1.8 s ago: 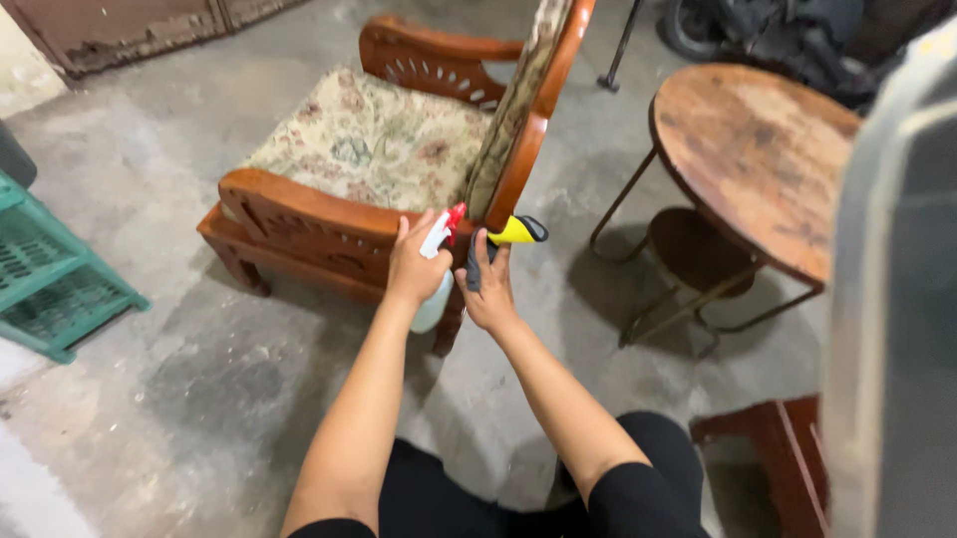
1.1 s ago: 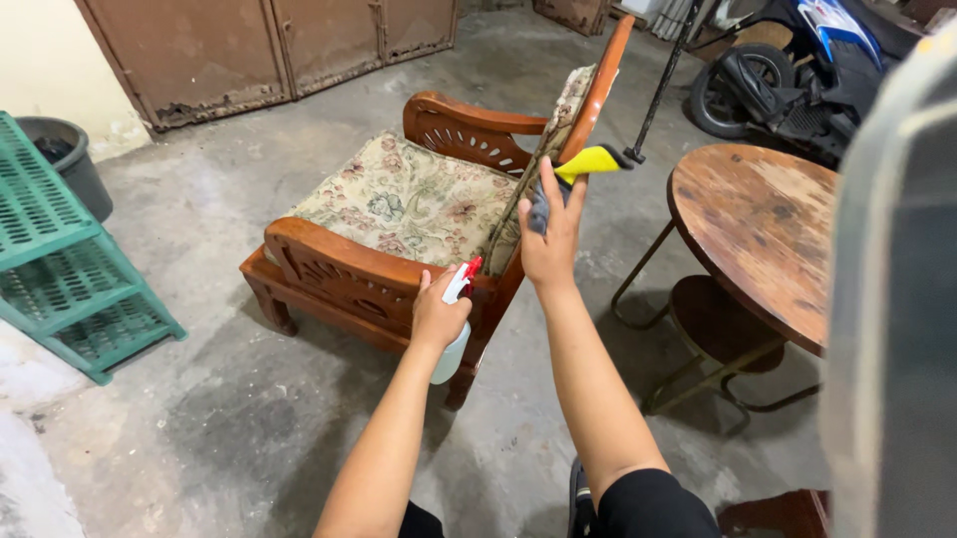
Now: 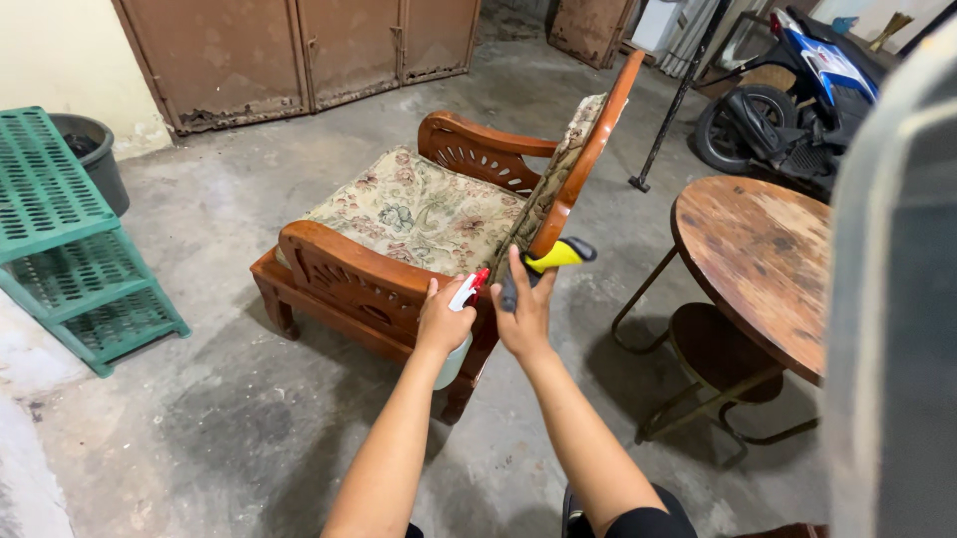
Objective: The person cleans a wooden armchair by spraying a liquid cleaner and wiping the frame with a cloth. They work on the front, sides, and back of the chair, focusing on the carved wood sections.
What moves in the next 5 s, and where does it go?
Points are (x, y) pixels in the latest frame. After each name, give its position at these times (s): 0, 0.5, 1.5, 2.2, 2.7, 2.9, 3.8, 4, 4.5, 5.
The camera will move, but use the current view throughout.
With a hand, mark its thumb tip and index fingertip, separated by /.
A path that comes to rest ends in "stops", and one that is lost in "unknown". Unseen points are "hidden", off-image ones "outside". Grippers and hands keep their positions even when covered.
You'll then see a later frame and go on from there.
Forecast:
spray bottle with red and white trigger: (456, 332) (460, 330) (465, 326) (464, 322) (460, 320) (467, 317) (473, 339) (473, 348) (475, 359) (454, 384)
yellow and gray cloth: (538, 265) (593, 164) (529, 310) (498, 344) (485, 365) (507, 330) (563, 272) (534, 295) (549, 262) (514, 277)
left hand: (469, 307)/(470, 275) (470, 309)/(472, 277) (472, 313)/(485, 276) (470, 314)/(485, 276) (469, 313)/(484, 275) (473, 312)/(486, 277) (485, 329)/(492, 293) (493, 331)/(485, 295) (480, 342)/(473, 303) (454, 365)/(448, 332)
right hand: (492, 286)/(512, 247) (548, 185)/(571, 144) (526, 308)/(541, 285) (536, 318)/(510, 314) (519, 332)/(495, 325) (545, 305)/(521, 282) (513, 311)/(545, 266) (493, 335)/(504, 294) (513, 315)/(516, 274) (508, 318)/(492, 296)

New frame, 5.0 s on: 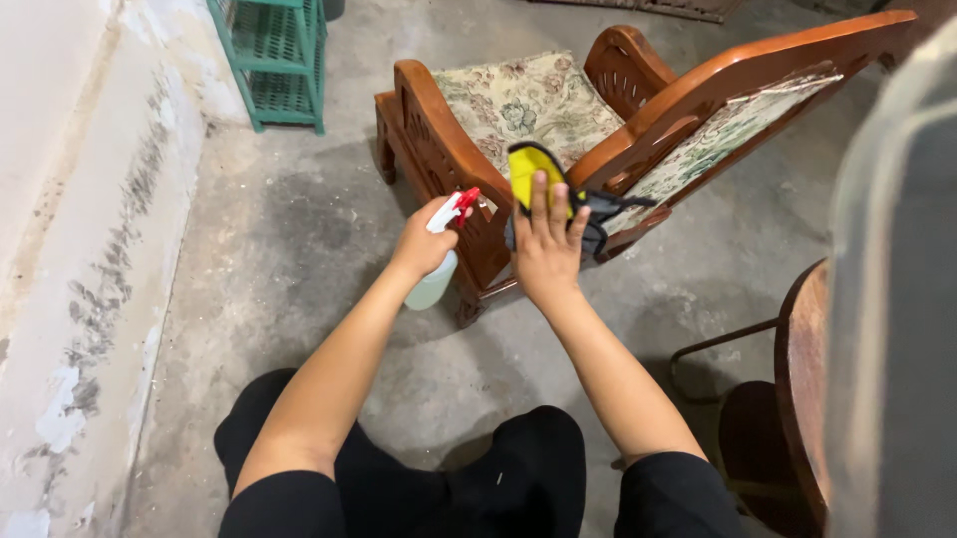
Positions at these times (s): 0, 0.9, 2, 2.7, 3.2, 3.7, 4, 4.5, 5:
spray bottle with red and white trigger: (437, 251) (430, 247) (398, 266) (386, 288) (427, 285) (462, 272) (467, 273) (473, 277) (476, 282)
yellow and gray cloth: (553, 197) (516, 180) (479, 258) (483, 260) (498, 338) (526, 315) (535, 320) (531, 343) (520, 330)
left hand: (448, 236)/(463, 206) (441, 245)/(454, 211) (430, 264)/(446, 253) (425, 281)/(434, 277) (449, 289)/(457, 282) (473, 274)/(490, 263) (476, 277)/(495, 258) (481, 282)/(501, 266) (483, 286)/(503, 268)
right hand: (522, 230)/(521, 200) (485, 193)/(499, 144) (524, 243)/(499, 226) (514, 254)/(495, 236) (544, 326)/(520, 310) (572, 302)/(561, 283) (581, 306)/(569, 290) (572, 328)/(557, 314) (557, 322)/(549, 300)

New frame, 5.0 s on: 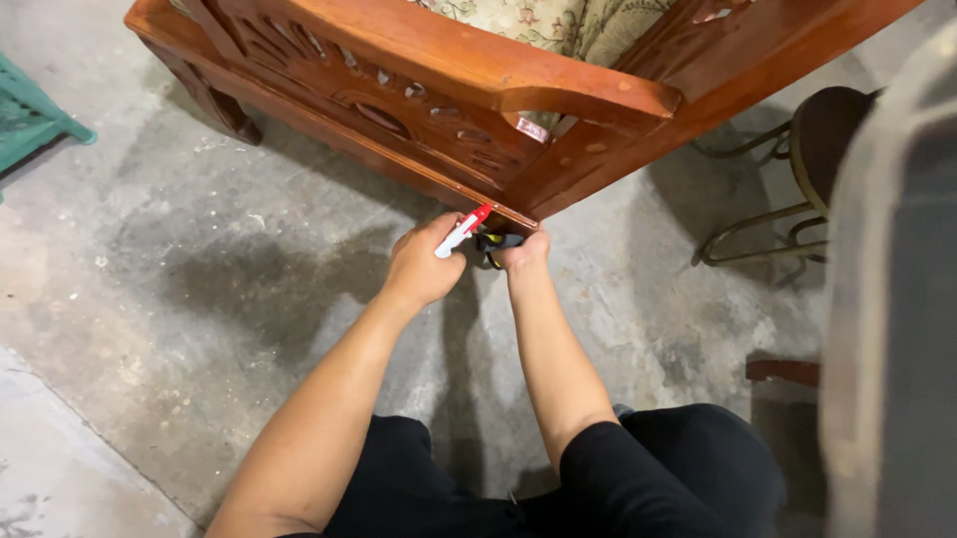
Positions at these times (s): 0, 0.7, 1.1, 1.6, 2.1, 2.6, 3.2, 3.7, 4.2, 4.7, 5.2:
spray bottle with red and white trigger: (443, 251) (444, 254) (446, 254) (465, 260) (519, 150) outside outside outside outside outside outside
yellow and gray cloth: (498, 244) (498, 254) (523, 237) (532, 204) (616, 62) outside outside outside outside outside outside
left hand: (455, 252)/(462, 216) (457, 255)/(462, 219) (458, 257)/(473, 219) (479, 260)/(490, 214) (537, 150)/(543, 85) outside outside outside outside outside outside
right hand: (530, 213)/(509, 194) (528, 218)/(503, 204) (565, 198)/(538, 177) (576, 173)/(539, 145) (668, 27)/outside outside outside outside outside outside outside

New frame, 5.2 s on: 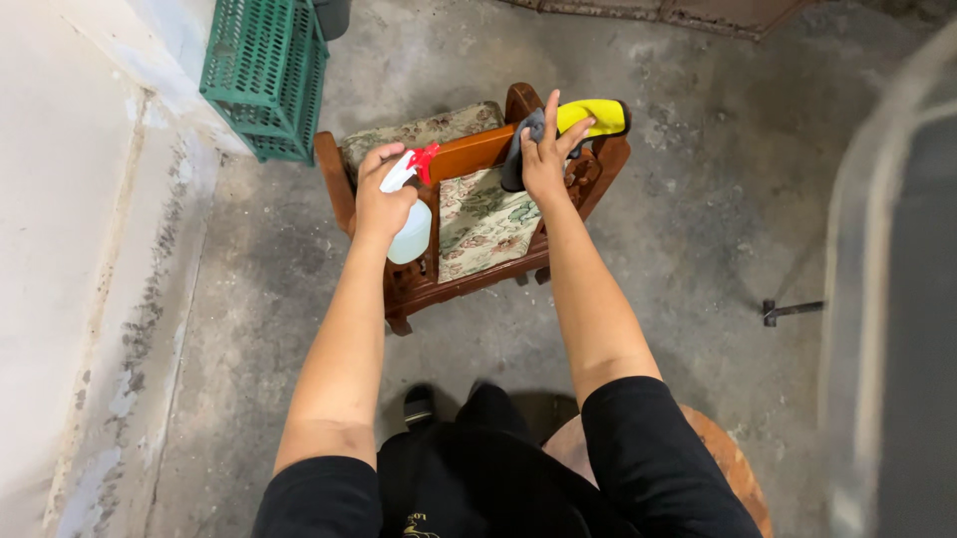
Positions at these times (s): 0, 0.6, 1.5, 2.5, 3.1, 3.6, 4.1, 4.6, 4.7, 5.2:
spray bottle with red and white trigger: (407, 206) (426, 138) (417, 143) (421, 154) (417, 171) (420, 194) (424, 191) (420, 184) stops
yellow and gray cloth: (559, 131) (576, 25) outside (536, 11) outside outside (492, 9) outside outside (436, 11)
left hand: (407, 189)/(412, 159) (420, 109)/(416, 78) (409, 121)/(408, 91) (410, 130)/(409, 104) (411, 146)/(411, 124) (412, 175)/(407, 150) (414, 170)/(399, 142) (412, 166)/(387, 133) (410, 164)/(389, 132) (413, 160)/(390, 125)
right hand: (525, 132)/(554, 96) (531, 33)/outside outside (512, 23)/outside (511, 17)/outside (507, 26)/outside (479, 60)/(450, 15) (419, 24)/outside (412, 47)/outside (420, 54)/(406, 6)

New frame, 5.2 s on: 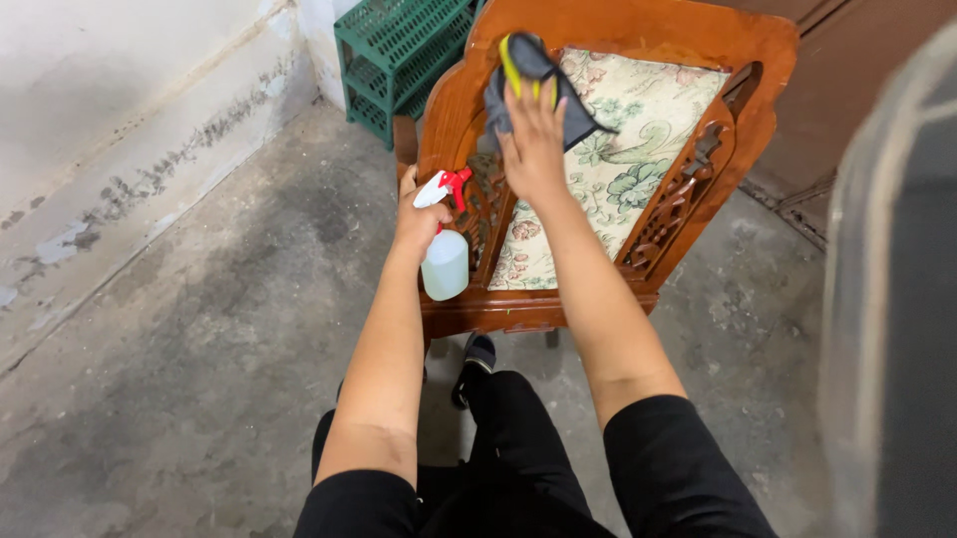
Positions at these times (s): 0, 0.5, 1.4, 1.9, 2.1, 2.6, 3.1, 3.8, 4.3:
spray bottle with red and white trigger: (443, 238) (434, 234) (423, 238) (432, 193) (432, 193) (430, 193) (418, 199) (412, 212) (410, 218)
yellow and gray cloth: (535, 99) (531, 154) (531, 156) (530, 157) (560, 128) (498, 79) (487, 79) (500, 165) (532, 128)
left hand: (444, 215)/(443, 176) (436, 216)/(405, 161) (438, 222)/(452, 198) (438, 192)/(429, 134) (440, 191)/(429, 134) (440, 187)/(427, 129) (435, 189)/(427, 126) (439, 195)/(432, 137) (428, 202)/(432, 147)
right hand: (501, 126)/(510, 80) (567, 143)/(543, 131) (566, 144)/(540, 133) (562, 145)/(537, 131) (586, 133)/(579, 112) (485, 122)/(488, 65) (470, 130)/(468, 72) (484, 206)/(493, 163) (526, 166)/(520, 120)

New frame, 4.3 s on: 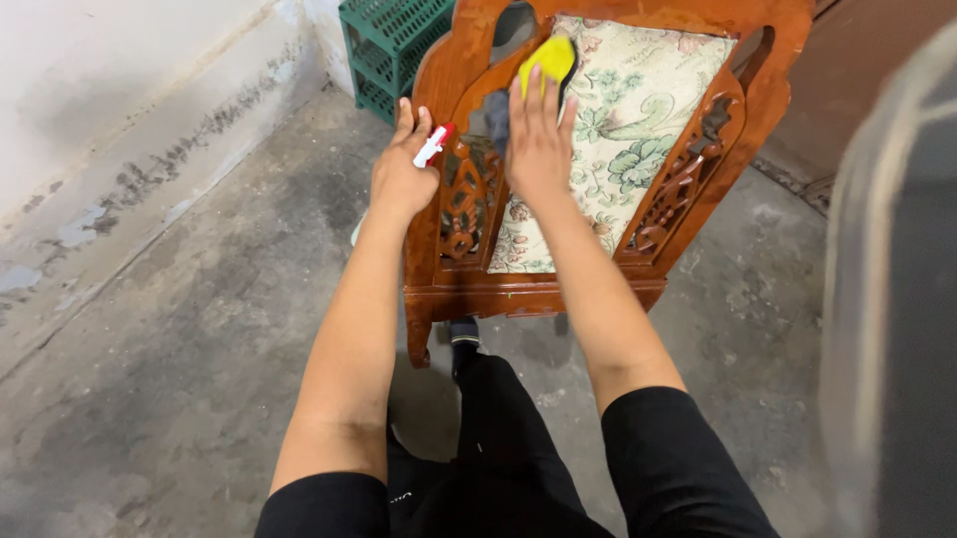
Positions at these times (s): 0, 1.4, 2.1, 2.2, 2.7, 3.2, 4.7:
spray bottle with red and white trigger: (401, 185) (410, 188) (408, 200) (408, 198) (397, 204) stops
yellow and gray cloth: (534, 87) (498, 170) (493, 189) (494, 185) (497, 153) (468, 222) (471, 297)
left hand: (421, 167)/(425, 107) (415, 176)/(415, 104) (418, 187)/(419, 120) (417, 187)/(417, 123) stops
right hand: (528, 131)/(521, 76) (503, 198)/(492, 159) (490, 220)/(485, 180) (488, 220)/(485, 179) (491, 194)/(491, 148) (470, 250)/(462, 214) (470, 316)/(450, 289)

